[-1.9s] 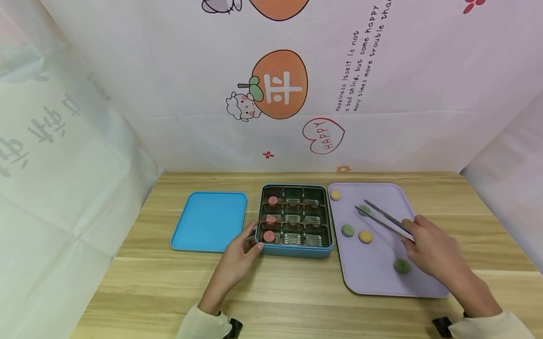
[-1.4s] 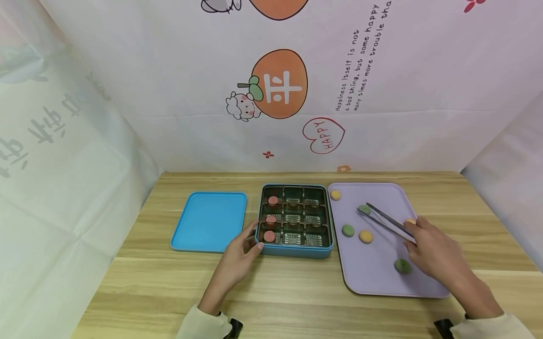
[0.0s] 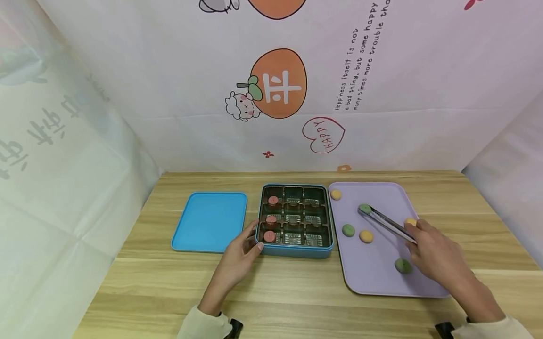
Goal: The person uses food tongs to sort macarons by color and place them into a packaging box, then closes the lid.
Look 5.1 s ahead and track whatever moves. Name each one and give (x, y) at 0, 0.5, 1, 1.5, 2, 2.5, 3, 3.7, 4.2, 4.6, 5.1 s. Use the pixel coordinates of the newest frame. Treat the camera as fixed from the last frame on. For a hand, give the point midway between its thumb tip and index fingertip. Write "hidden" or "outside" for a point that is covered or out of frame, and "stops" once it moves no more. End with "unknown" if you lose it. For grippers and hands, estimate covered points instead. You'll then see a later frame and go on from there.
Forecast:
metal food tongs: (394, 227) (389, 224) (380, 225) (358, 238) (339, 245) (329, 247) (328, 246) (334, 245) (349, 239) (372, 236) (382, 244)
green macaron: (365, 209) (358, 205) (345, 203) (323, 216) (305, 229) (296, 231) (295, 239) stops
right hand: (411, 239) (406, 237) (399, 239) (377, 248) (361, 255) (349, 253) (349, 251) (353, 251) (370, 249) (392, 250) (400, 258)

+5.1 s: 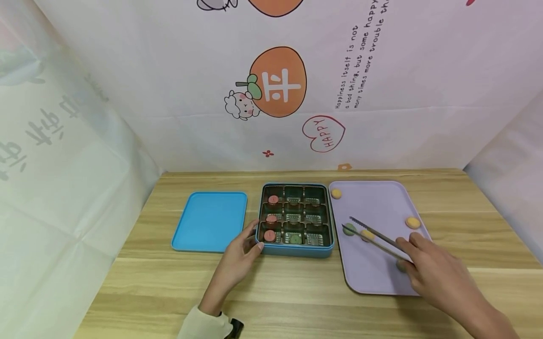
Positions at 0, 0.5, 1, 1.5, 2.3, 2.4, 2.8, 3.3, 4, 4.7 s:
metal food tongs: (383, 243) (383, 245) (384, 246) (383, 246) (382, 243) (382, 243) (380, 236) (354, 229) (325, 224) (325, 224)
green macaron: (349, 229) (349, 229) (350, 229) (349, 228) (348, 224) (347, 222) (345, 215) (319, 211) (296, 210) (292, 218)
right hand: (402, 257) (401, 258) (402, 259) (399, 260) (401, 257) (401, 256) (401, 249) (373, 241) (346, 231) (346, 232)

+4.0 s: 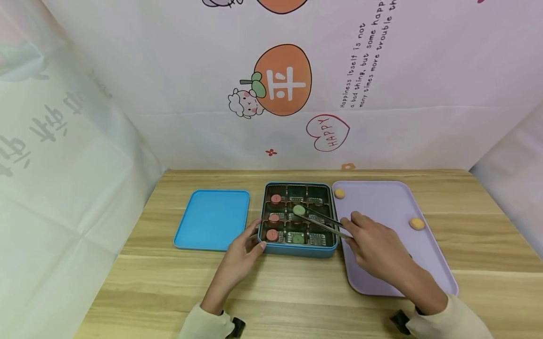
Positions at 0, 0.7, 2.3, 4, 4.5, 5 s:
metal food tongs: (328, 224) (329, 224) (403, 255) hidden (423, 260) (387, 228)
green macaron: (405, 266) (405, 266) (405, 266) hidden (385, 231) (349, 206)
right hand: (349, 232) (349, 232) (425, 273) unknown

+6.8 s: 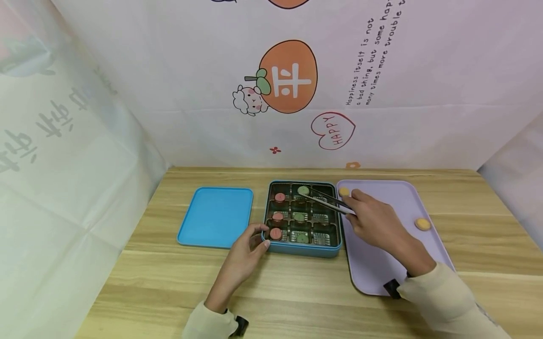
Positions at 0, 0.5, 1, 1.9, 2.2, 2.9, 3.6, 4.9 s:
metal food tongs: (331, 202) (330, 201) (343, 200) (370, 199) (371, 201) (372, 204) (371, 204) (377, 216)
right hand: (350, 208) (350, 208) (363, 209) (388, 208) (391, 212) (390, 214) (389, 214) (398, 230)

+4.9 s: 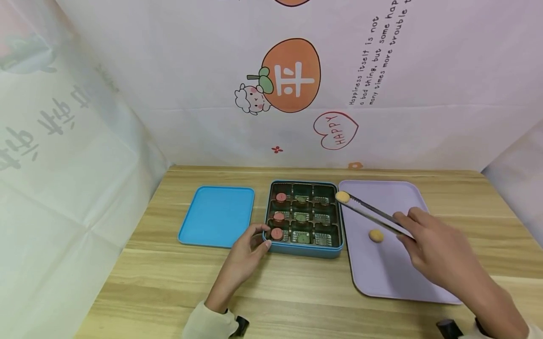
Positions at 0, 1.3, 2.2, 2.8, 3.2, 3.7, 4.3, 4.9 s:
metal food tongs: (379, 218) (363, 248) (385, 243) (402, 248) (409, 251) (413, 254) stops
yellow macaron: (343, 197) (326, 233) (325, 241) stops
right hand: (401, 232) (386, 258) (410, 260) (426, 267) (431, 269) stops

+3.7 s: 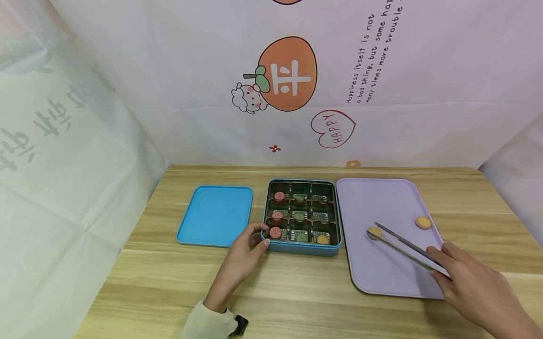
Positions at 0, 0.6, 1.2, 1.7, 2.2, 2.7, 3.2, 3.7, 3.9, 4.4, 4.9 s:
metal food tongs: (411, 251) (409, 251) (409, 253) (405, 249) (397, 241) (375, 232) (358, 227) (357, 223) (356, 224) (355, 223) (372, 222)
yellow macaron: (374, 233) (374, 232) (374, 232) (368, 227) (358, 218) (337, 212) (323, 209) (324, 207) (324, 208) (323, 218) (323, 218)
right hand: (433, 267) (432, 267) (432, 268) (427, 264) (419, 257) (398, 246) (379, 239) (376, 233) (376, 233) (375, 233) (393, 235)

